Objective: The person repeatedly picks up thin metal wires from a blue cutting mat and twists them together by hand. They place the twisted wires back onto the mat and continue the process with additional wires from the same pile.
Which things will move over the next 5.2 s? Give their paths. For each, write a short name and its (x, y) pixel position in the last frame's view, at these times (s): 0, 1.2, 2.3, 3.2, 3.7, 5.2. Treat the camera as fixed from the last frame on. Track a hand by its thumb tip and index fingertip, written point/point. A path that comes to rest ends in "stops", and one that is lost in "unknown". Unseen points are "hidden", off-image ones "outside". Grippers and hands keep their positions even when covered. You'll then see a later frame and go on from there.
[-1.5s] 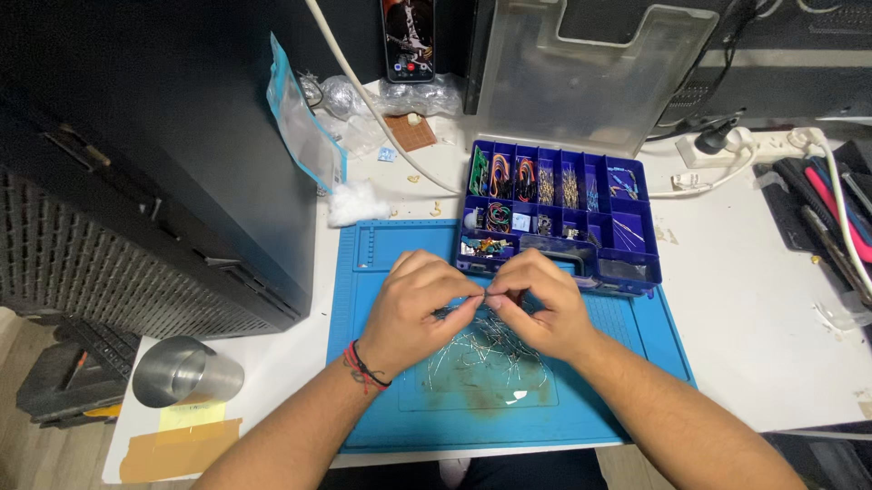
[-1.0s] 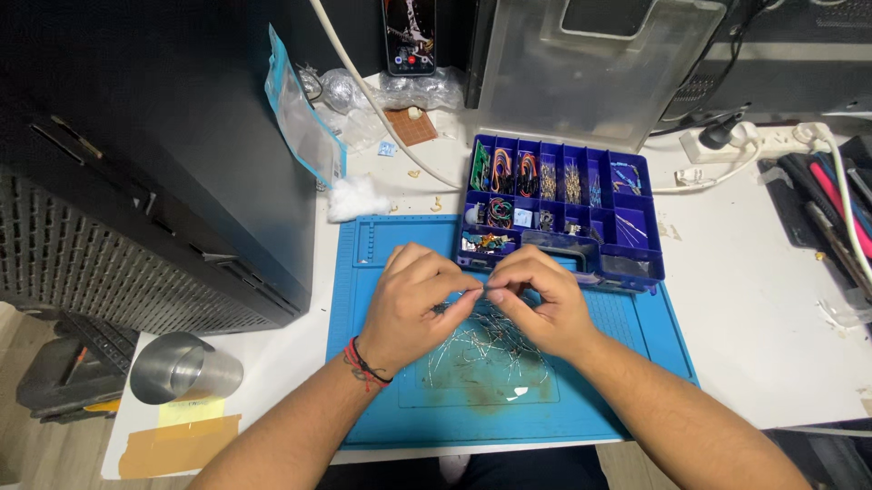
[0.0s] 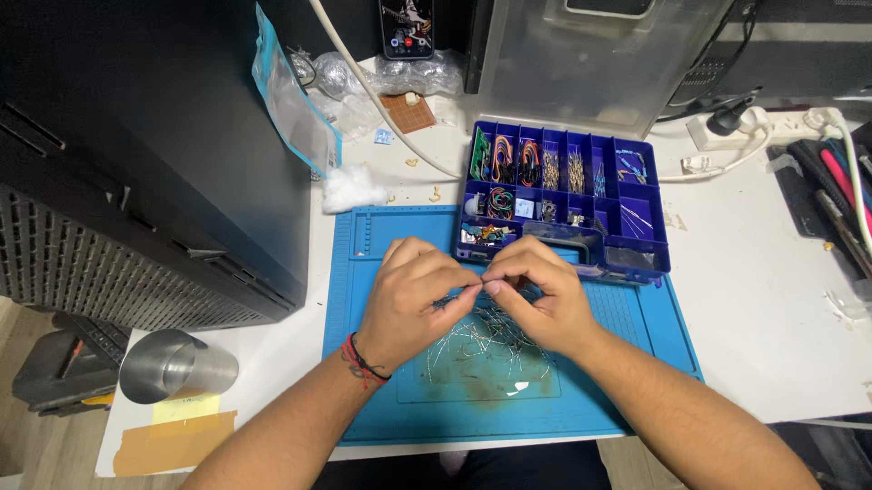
small resistor with thin wire leads: hidden hidden hidden hidden (463, 263) (481, 279)
left hand: (477, 282)/(480, 282) (470, 275)/(469, 267) (431, 239)/(443, 241) (388, 220)/(410, 225) (456, 254)/(460, 246) (471, 283)/(473, 283)
right hand: (486, 281)/(485, 281) (472, 294)/(480, 282) (545, 223)/(553, 204) (449, 311)/(437, 299) (471, 285)/(466, 266) (490, 280)/(491, 275)

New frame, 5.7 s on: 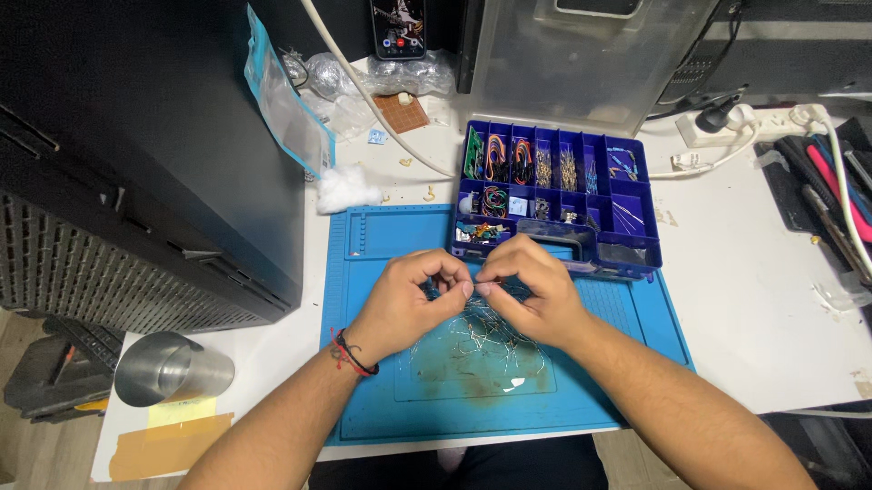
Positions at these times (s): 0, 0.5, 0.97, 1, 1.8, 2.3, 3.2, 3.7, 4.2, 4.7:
small resistor with thin wire leads: (474, 283) (475, 280) (476, 283) (476, 283) (479, 284) (480, 287) (480, 281) (478, 269) stops
left hand: (470, 287)/(468, 289) (469, 286)/(471, 286) (470, 288)/(473, 287) (471, 287)/(473, 287) (471, 291)/(475, 284) (473, 289)/(476, 287) (474, 280)/(477, 280) (466, 270)/(470, 267) (465, 269)/(465, 265) (470, 274)/(469, 269)
right hand: (479, 280)/(479, 280) (477, 281)/(479, 280) (476, 286)/(482, 282) (475, 287)/(482, 282) (481, 282)/(485, 282) (484, 284)/(490, 286) (485, 279)/(486, 271) (493, 264)/(490, 269) (484, 272)/(486, 263) (481, 271)/(484, 267)

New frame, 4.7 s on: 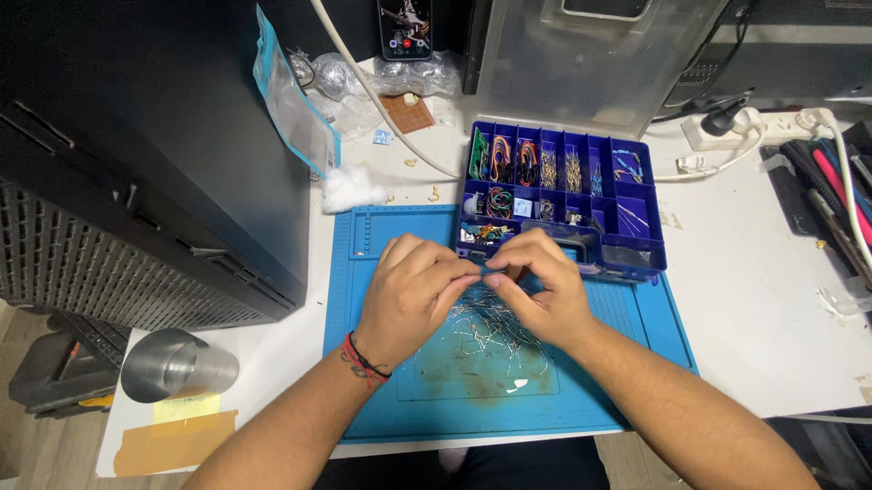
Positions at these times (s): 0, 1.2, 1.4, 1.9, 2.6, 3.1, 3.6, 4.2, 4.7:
small resistor with thin wire leads: (484, 272) (483, 277) (482, 277) (479, 281) (515, 249) hidden hidden hidden hidden
left hand: (475, 274)/(474, 269) (475, 278)/(477, 273) (476, 281)/(476, 277) (474, 281)/(472, 284) (473, 279)/(475, 258) (461, 272)/(471, 259) (427, 263)/(452, 257) (415, 232)/(414, 256) (469, 287)/(473, 267)
right hand: (486, 272)/(488, 268) (485, 274)/(485, 272) (484, 277)/(486, 273) (482, 275)/(484, 278) (514, 242)/(521, 245) (606, 178)/(601, 149) (486, 300)/(476, 292) (456, 313)/(463, 309) (479, 283)/(485, 280)

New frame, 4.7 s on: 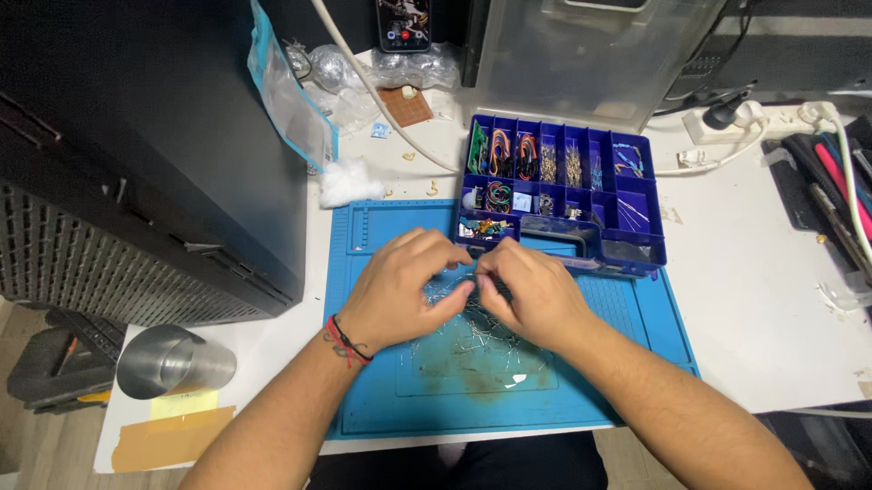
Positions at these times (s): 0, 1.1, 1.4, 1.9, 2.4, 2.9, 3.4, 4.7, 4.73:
small resistor with thin wire leads: (476, 272) (485, 277) (485, 272) (581, 189) hidden hidden hidden hidden hidden
left hand: (469, 283)/(473, 263) (475, 277)/(479, 276) (473, 272)/(478, 269) (454, 247)/(456, 244) (459, 254)/(461, 252) (464, 314)/(461, 298) (471, 294)/(459, 297) (477, 276)/(480, 271) (478, 277)/(481, 271)
right hand: (479, 278)/(485, 275) (487, 275)/(494, 277) (492, 268)/(497, 272) (593, 187)/(590, 185) (582, 173)/(600, 145) (546, 213)/(544, 200) (511, 254)/(500, 241) (493, 270)/(491, 274) (493, 270)/(491, 275)

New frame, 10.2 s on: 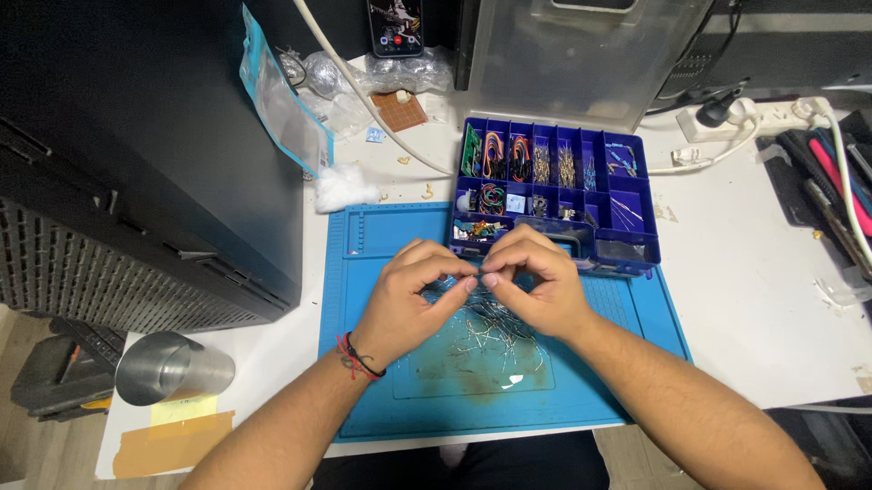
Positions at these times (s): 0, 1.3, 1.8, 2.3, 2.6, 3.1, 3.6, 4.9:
left hand: (471, 279)/(479, 270) (470, 274)/(469, 268) (473, 276)/(476, 270) (468, 273)/(471, 269) (465, 272)/(468, 267) (463, 269)/(467, 263) (466, 277)/(472, 269) (461, 262)/(461, 252)
right hand: (481, 274)/(484, 270) (485, 269)/(487, 261) (484, 268)/(481, 269) (486, 265)/(483, 270) (487, 262)/(484, 268) (485, 266)/(484, 261) (478, 277)/(479, 259) (568, 177)/(614, 99)

